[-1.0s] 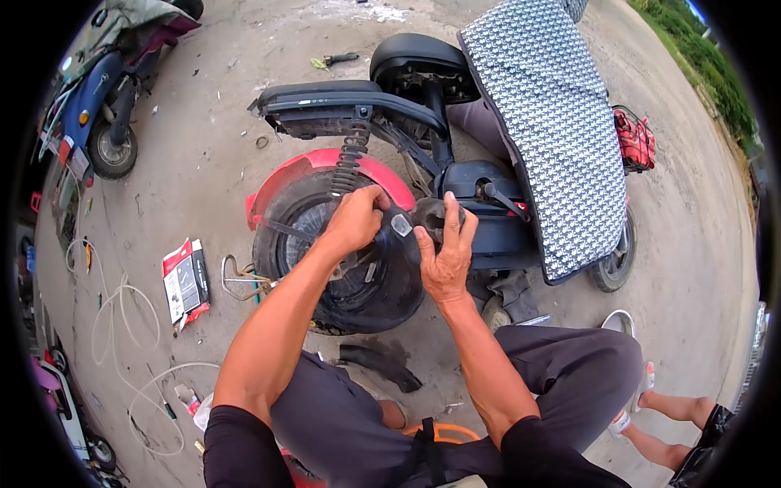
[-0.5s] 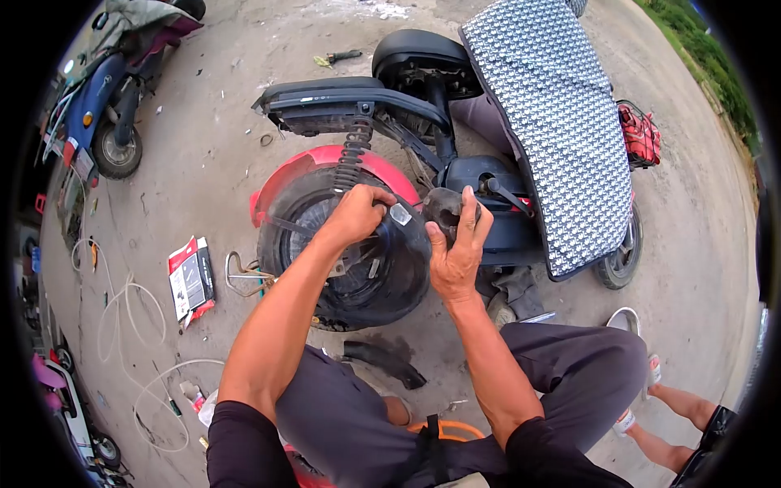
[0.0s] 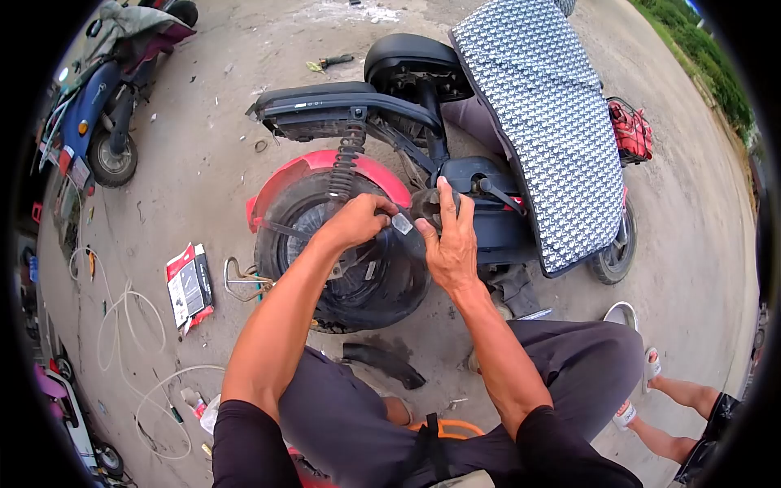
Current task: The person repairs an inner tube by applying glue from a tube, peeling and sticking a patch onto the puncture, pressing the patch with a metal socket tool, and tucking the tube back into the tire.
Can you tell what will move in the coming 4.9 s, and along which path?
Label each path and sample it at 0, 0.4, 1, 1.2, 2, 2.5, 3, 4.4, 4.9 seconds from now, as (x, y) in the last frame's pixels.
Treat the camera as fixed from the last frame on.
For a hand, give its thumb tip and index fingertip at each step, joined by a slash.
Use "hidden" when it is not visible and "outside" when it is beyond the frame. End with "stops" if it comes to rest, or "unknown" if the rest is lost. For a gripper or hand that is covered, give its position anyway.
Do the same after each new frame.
dark cylindrical metal socket tool: (427, 205) (412, 222) (412, 217) (408, 222) (431, 356) outside hidden hidden hidden
black inner tube with patch: (406, 259) (398, 257) (397, 253) (395, 257) (384, 380) (403, 326) (400, 327) (354, 339) (366, 355)
left hand: (385, 221)/(393, 211) (387, 221)/(391, 209) (389, 223)/(390, 200) (387, 224)/(390, 199) (432, 370)/(407, 329) outside outside (290, 313)/(285, 323) (310, 229)/(305, 220)
right hand: (415, 225)/(431, 182) (410, 236)/(425, 196) (412, 225)/(430, 184) (412, 238)/(425, 200) (416, 384)/(426, 377) (427, 328)/(430, 316) (421, 325)/(452, 299) (393, 270)/(407, 247) (408, 298)/(410, 295)

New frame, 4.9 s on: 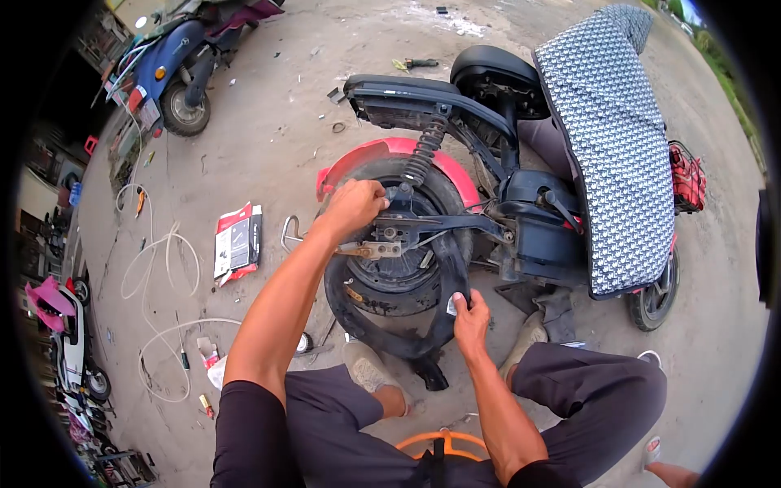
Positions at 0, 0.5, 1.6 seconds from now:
left hand: (380, 204)/(377, 195) (361, 183)/(354, 178) (343, 290)/(352, 279)
right hand: (457, 293)/(459, 292) (449, 271)/(458, 257) (449, 302)/(457, 293)

